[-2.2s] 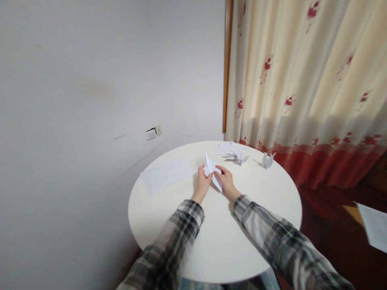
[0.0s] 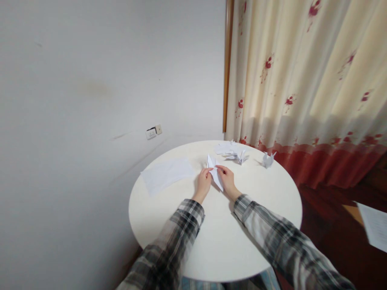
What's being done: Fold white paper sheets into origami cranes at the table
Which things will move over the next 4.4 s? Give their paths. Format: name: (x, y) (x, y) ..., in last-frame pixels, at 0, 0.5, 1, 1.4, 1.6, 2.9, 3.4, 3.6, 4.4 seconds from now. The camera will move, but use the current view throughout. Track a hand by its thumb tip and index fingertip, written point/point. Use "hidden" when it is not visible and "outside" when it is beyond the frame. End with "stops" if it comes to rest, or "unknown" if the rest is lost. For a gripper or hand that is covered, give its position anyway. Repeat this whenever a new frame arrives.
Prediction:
left hand: (208, 173)/(214, 170) (211, 174)/(210, 164) (212, 174)/(209, 164) (213, 175)/(211, 167) (213, 175)/(210, 167) (213, 173)/(208, 169) (212, 171)/(209, 169) (206, 169)/(207, 169) (204, 169)/(206, 170)
right hand: (219, 170)/(216, 167) (216, 172)/(217, 165) (217, 172)/(219, 164) (218, 171)/(220, 165) (219, 170)/(219, 166) (220, 172)/(217, 168) (215, 174)/(214, 170) (212, 175)/(212, 171) (216, 173)/(216, 167)

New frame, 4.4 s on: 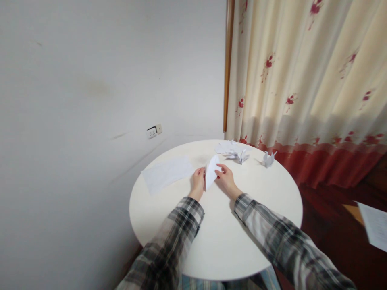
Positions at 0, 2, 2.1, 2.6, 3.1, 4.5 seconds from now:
left hand: (204, 168)/(205, 169) (213, 176)/(213, 168) (212, 174)/(212, 167) (212, 173)/(212, 169) (213, 174)/(210, 165) (211, 170)/(209, 164)

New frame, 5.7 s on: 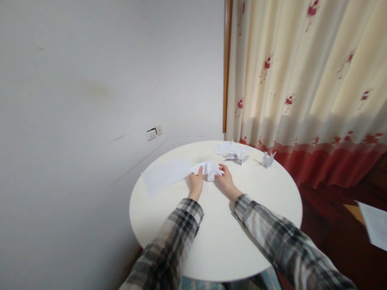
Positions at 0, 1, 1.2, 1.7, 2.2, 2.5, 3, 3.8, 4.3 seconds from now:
white creased origami paper: (207, 170) (213, 167) (214, 164) (219, 164) (219, 166) (216, 168) (215, 166) (216, 168) (215, 169)
left hand: (201, 167)/(204, 170) (209, 173)/(210, 170) (210, 178)/(212, 173) (210, 176)/(213, 174) (214, 172)/(214, 172) (213, 172)/(213, 174) (209, 170)/(208, 173) (210, 173)/(207, 168) (208, 171)/(208, 173)
right hand: (216, 176)/(218, 165) (221, 170)/(220, 170) (223, 168)/(222, 167) (231, 169)/(230, 167) (230, 170)/(229, 168) (227, 172)/(225, 169) (228, 173)/(224, 169) stops

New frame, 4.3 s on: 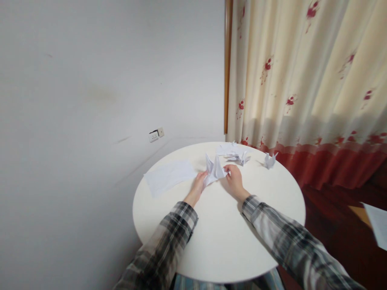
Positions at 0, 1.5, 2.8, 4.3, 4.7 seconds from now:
left hand: (207, 173)/(207, 174) (206, 175)/(206, 175) (198, 171)/(198, 172) (193, 172)/(192, 174) (194, 173)/(193, 175)
right hand: (230, 176)/(225, 172) (217, 176)/(218, 172) (216, 179)/(213, 177) (231, 172)/(226, 173) (233, 171)/(228, 172)

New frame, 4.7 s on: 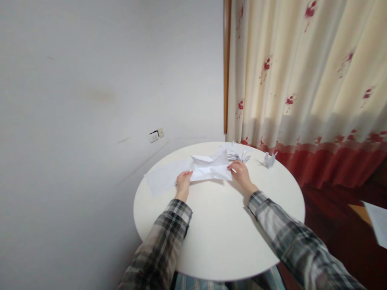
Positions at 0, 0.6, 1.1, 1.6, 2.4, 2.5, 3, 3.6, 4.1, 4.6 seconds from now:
white creased origami paper: (210, 168) (212, 168) (213, 168) (212, 171) (213, 172) (213, 172) (211, 166) (198, 155) (210, 173) (213, 179)
left hand: (193, 172)/(191, 174) (189, 173)/(191, 174) (184, 170)/(188, 172) (207, 177)/(213, 181) (207, 180)/(211, 180) (206, 178)/(210, 179) (204, 174)/(207, 174) (195, 168)/(194, 165) (199, 173)/(204, 168) (202, 175)/(205, 171)
right hand: (232, 169)/(228, 170) (234, 170)/(229, 170) (228, 171)/(225, 172) (220, 184)/(214, 182) (220, 182)/(216, 183) (220, 181)/(217, 182) (224, 171)/(221, 165) (231, 166)/(233, 162) (229, 164)/(220, 169) (226, 170)/(219, 173)

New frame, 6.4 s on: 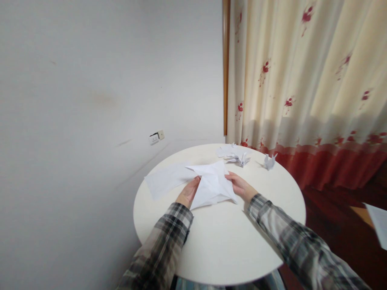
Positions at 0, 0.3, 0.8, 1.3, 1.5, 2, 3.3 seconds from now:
left hand: (201, 174)/(204, 177) (202, 175)/(205, 174) (203, 177)/(206, 174) (203, 181)/(200, 178) (200, 180)/(197, 177) (200, 181)/(198, 171) (205, 182)/(202, 176)

